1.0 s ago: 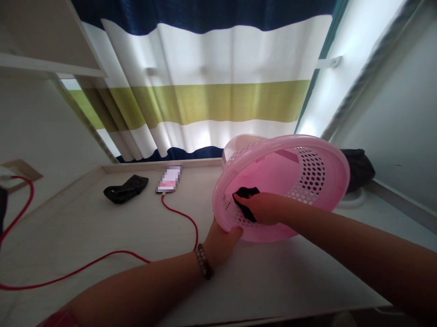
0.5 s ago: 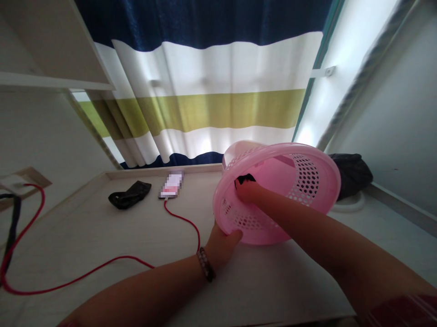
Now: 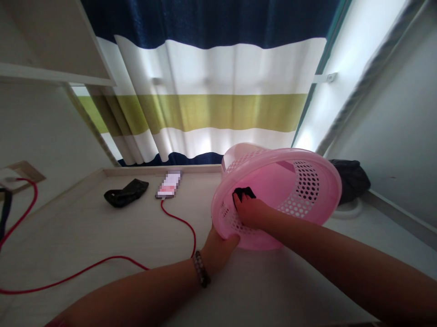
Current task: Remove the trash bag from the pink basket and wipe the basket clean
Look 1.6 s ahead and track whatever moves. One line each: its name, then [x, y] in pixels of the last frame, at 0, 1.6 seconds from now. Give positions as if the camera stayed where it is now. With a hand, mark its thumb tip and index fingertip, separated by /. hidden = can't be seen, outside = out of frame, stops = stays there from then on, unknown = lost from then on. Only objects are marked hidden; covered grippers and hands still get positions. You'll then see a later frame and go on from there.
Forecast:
left hand: [239, 236]/[240, 219] [239, 238]/[233, 212]

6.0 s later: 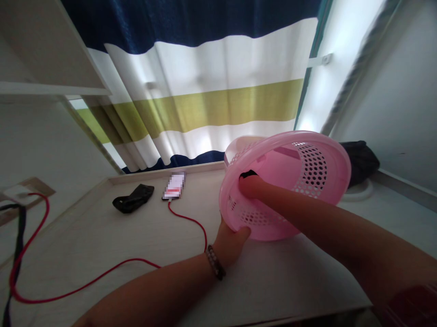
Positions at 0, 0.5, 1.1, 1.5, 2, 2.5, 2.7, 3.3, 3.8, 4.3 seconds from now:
black wiping cloth: hidden hidden [245, 188] [249, 174] [245, 188] [251, 177] [251, 175] hidden hidden hidden
left hand: [248, 228]/[240, 203] [249, 228]/[239, 203] [248, 228]/[239, 203] [248, 228]/[242, 205] [247, 230]/[241, 206] [248, 230]/[234, 200] [248, 230]/[233, 201] [249, 230]/[234, 202] [248, 229]/[232, 200] [249, 228]/[231, 200]

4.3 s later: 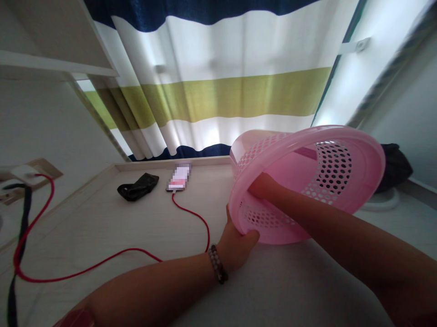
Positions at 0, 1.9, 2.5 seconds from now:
left hand: [257, 231]/[239, 198] [259, 233]/[248, 202] [258, 231]/[256, 214]

